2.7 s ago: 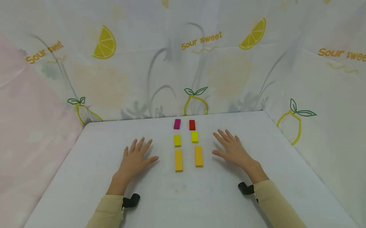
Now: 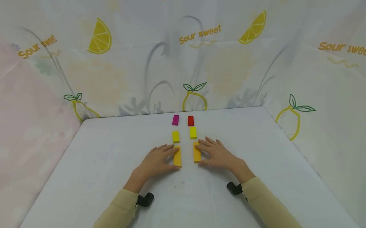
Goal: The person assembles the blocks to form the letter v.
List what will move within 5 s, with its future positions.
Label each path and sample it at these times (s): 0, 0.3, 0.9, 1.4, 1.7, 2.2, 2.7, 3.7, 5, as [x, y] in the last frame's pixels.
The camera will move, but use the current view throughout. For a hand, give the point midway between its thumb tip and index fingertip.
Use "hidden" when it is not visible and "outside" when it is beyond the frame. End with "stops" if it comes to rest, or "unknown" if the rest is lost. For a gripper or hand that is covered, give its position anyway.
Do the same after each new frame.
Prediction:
long orange block: [178, 157] [178, 157] [178, 157] [178, 157] [177, 157] [177, 157] [179, 162] [180, 172] [180, 172]
left hand: [176, 159] [176, 159] [176, 159] [176, 160] [176, 161] [175, 161] [177, 165] [176, 178] [176, 178]

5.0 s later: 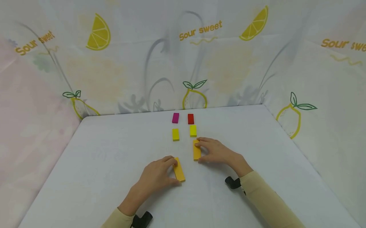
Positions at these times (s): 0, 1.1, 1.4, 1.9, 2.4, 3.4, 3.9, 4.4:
long orange block: [197, 150] [197, 151] [197, 151] [197, 153] [197, 157] [195, 165] [193, 167] [192, 167]
right hand: [193, 154] [193, 154] [193, 154] [193, 156] [192, 160] [191, 170] [189, 171] [188, 173]

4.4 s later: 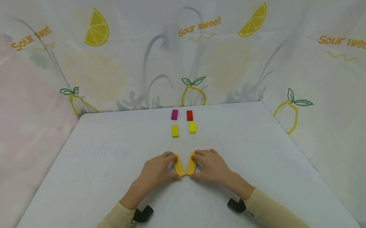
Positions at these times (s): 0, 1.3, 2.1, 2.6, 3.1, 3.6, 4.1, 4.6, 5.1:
left hand: [176, 171] [176, 170] [176, 170] [176, 171] [176, 171] [177, 172] [184, 178] [188, 184] [188, 186]
right hand: [188, 169] [188, 169] [188, 169] [188, 169] [189, 167] [191, 161] [195, 151] [199, 142] [203, 139]

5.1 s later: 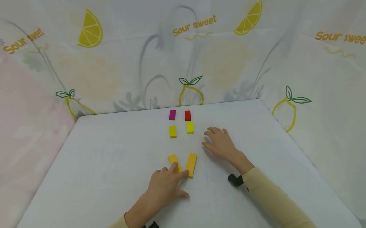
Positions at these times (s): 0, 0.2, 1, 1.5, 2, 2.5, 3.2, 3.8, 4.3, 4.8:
right hand: [201, 139] [199, 139] [197, 131] [190, 129] [187, 130] [186, 130] [187, 130] stops

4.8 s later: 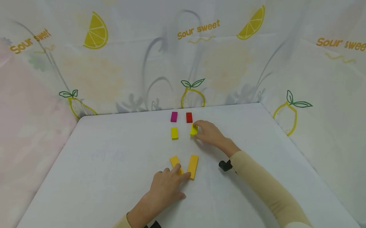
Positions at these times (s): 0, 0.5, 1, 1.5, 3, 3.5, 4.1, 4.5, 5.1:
short yellow block: [194, 130] [195, 133] [195, 137] [196, 140] [197, 147] stops
right hand: [191, 131] [192, 135] [193, 139] [194, 142] [194, 150] stops

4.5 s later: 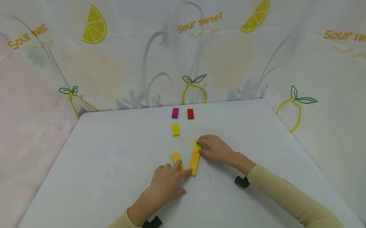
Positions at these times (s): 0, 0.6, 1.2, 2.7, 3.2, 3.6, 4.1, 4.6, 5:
right hand: [194, 148] [194, 147] [194, 147] [194, 145] [197, 133] [198, 129] [196, 124] [196, 120] [194, 117]

